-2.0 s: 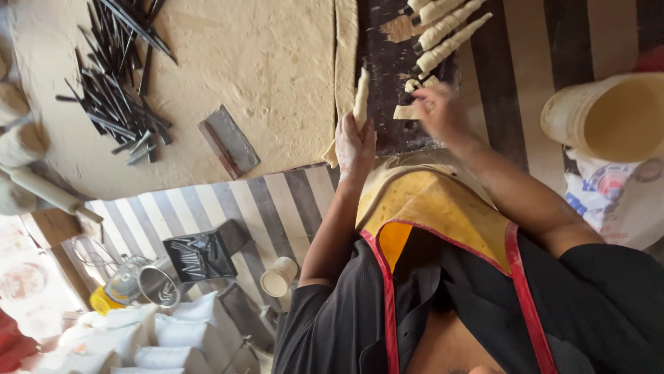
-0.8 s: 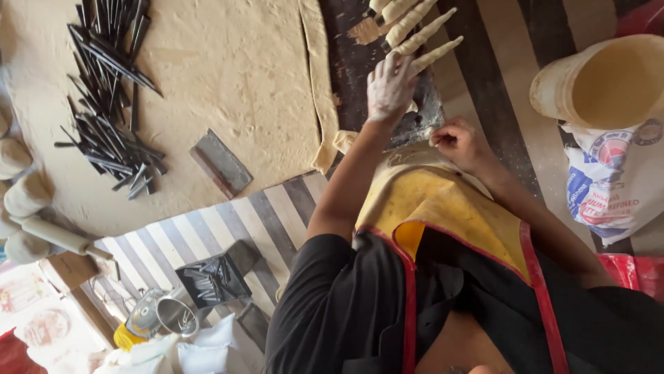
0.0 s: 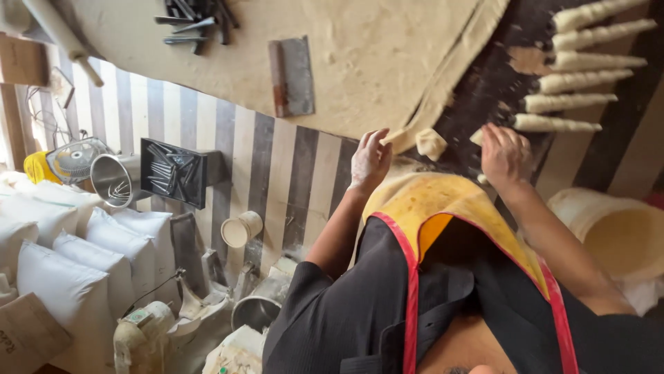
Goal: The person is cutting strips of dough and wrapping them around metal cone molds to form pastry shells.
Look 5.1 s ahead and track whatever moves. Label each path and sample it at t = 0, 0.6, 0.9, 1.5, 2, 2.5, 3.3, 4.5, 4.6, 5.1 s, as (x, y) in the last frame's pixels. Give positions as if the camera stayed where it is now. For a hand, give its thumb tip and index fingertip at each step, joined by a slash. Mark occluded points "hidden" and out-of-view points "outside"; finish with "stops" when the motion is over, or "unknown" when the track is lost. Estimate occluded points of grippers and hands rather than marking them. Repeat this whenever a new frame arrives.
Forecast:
metal cone mold: hidden hidden hidden outside (382, 44) (400, 77) (406, 95) (411, 100) (417, 83) (421, 94)
short dough strip: (478, 136) (477, 119) (431, 126) (384, 91) (392, 75) (368, 106) (422, 86) (414, 88) stops
left hand: (389, 144)/(385, 130) outside outside outside (361, 81)/(368, 78) (388, 109)/(386, 103) (375, 112)/(382, 98) (386, 106)/(401, 106) (383, 104)/(397, 99) (391, 110)/(405, 100)
right hand: (485, 140)/(486, 131) (505, 140)/(512, 140) (475, 138)/(472, 140) (411, 132)/(422, 111) (427, 92)/(429, 79) (400, 115)/(403, 94) (439, 93)/(437, 85) (451, 78)/(446, 71) (448, 80)/(444, 70) (445, 82)/(437, 77)

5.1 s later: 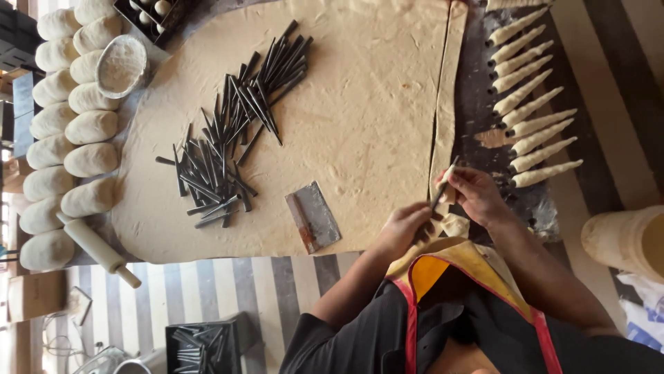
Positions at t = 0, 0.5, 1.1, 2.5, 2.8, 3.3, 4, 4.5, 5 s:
metal cone mold: (441, 189) (431, 184) (444, 182) (434, 195) (421, 203) (425, 202) (420, 200) (423, 196) (427, 192)
short dough strip: (447, 185) (443, 181) (447, 182) (449, 199) (442, 199) (441, 194) (435, 188) (434, 186) (436, 182)
left hand: (426, 208)/(432, 197) (422, 204)/(428, 191) (422, 208)/(430, 199) (414, 210)/(419, 200) (405, 217)/(408, 205) (406, 216)/(409, 204) (402, 213)/(416, 209) (405, 206)/(416, 200) (412, 203)/(409, 201)
right hand: (454, 175)/(445, 174) (453, 172)/(443, 167) (450, 186)/(439, 178) (448, 187)/(443, 185) (444, 199)/(436, 193) (442, 186)/(432, 177) (441, 179)/(430, 179) (441, 181)/(429, 175) (435, 183)/(426, 174)

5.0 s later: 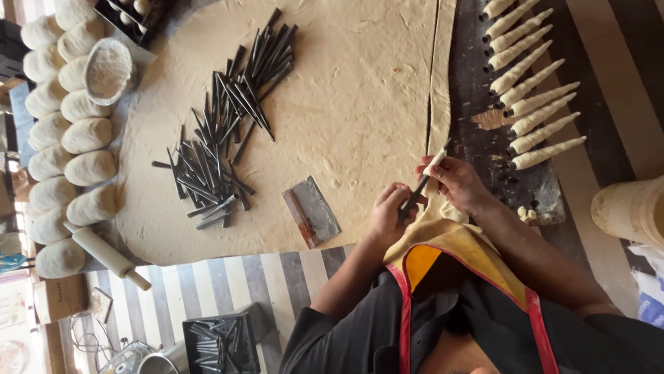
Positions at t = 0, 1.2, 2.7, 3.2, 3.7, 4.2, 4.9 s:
metal cone mold: (425, 179) (432, 160) (419, 172) (416, 179) (411, 169) (408, 159) (412, 164)
folded dough strip: (452, 211) (452, 211) (452, 211) (456, 204) (456, 185) (443, 191) (423, 196)
left hand: (411, 192)/(408, 189) (407, 188)/(405, 186) (401, 196)/(401, 176) (409, 197)/(402, 185) (408, 188)/(401, 180) (409, 182)/(405, 180) (417, 194)/(411, 185)
right hand: (433, 169)/(424, 160) (429, 174)/(416, 167) (449, 193)/(448, 186) (460, 196)/(462, 189) (463, 175)/(460, 161) (455, 171)/(451, 162) (423, 186)/(425, 177)

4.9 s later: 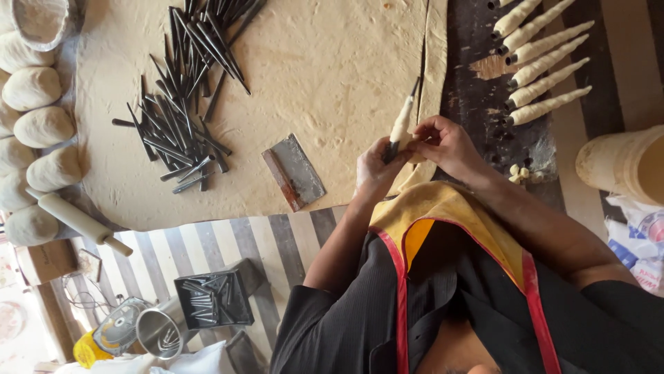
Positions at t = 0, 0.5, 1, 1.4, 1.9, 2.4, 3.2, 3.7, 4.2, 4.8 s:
metal cone mold: (403, 119) (402, 123) (407, 125) (410, 116) (416, 121) (422, 112) (429, 113) (426, 110) (424, 103) (419, 104)
left hand: (407, 153)/(400, 143) (401, 156)/(394, 147) (402, 154)/(395, 146) (392, 151)/(393, 127) (384, 148)/(385, 149) (393, 146)/(391, 142) (391, 143)/(389, 147) stops
right hand: (413, 144)/(416, 134) (415, 146)/(408, 137) (409, 153)/(402, 154) (410, 151)/(398, 141) (411, 140)/(402, 134) stops

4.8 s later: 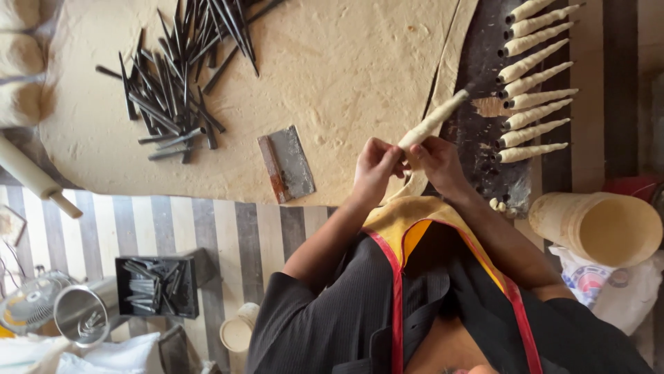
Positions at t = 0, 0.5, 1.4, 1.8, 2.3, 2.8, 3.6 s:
metal cone mold: (432, 121) (439, 113) (447, 111) (444, 114) (447, 122) (443, 164) (488, 147)
left hand: (395, 149)/(395, 151) (404, 152)/(399, 148) (402, 146)/(403, 147) (406, 153)/(401, 149) (420, 161)/(409, 147) (423, 153)/(419, 145) (481, 166)/(477, 144)
right hand: (414, 147)/(406, 143) (415, 144)/(410, 142) (420, 145)/(414, 141) (418, 149)/(414, 148) (423, 156)/(419, 152) (416, 179)/(414, 177) (461, 172)/(451, 167)

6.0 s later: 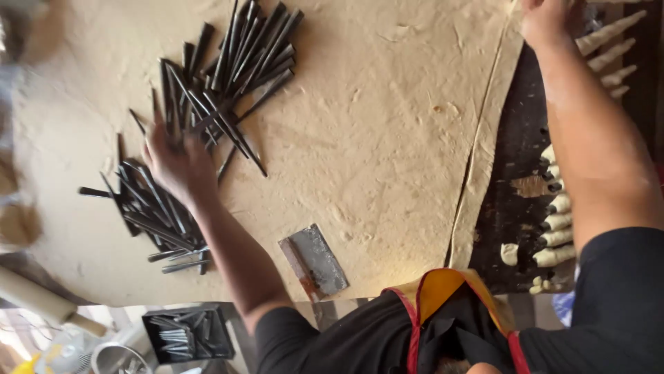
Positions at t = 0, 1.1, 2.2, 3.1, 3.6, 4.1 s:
metal cone mold: hidden (523, 338) (533, 317) (536, 339) (522, 331) (524, 314)
long dough strip: (486, 135) (542, 339) (545, 320) (571, 350) (584, 366) (581, 355)
left hand: (189, 144)/(167, 123) (509, 363)/(499, 351) (506, 337)/(491, 316) (500, 353)/(503, 331) (511, 357)/(512, 336) (498, 348)/(498, 320)
right hand: outside/(551, 2) (491, 337)/(490, 298) (494, 303)/(485, 292) (553, 302)/(544, 286) (553, 316)/(537, 302) (555, 303)/(541, 289)

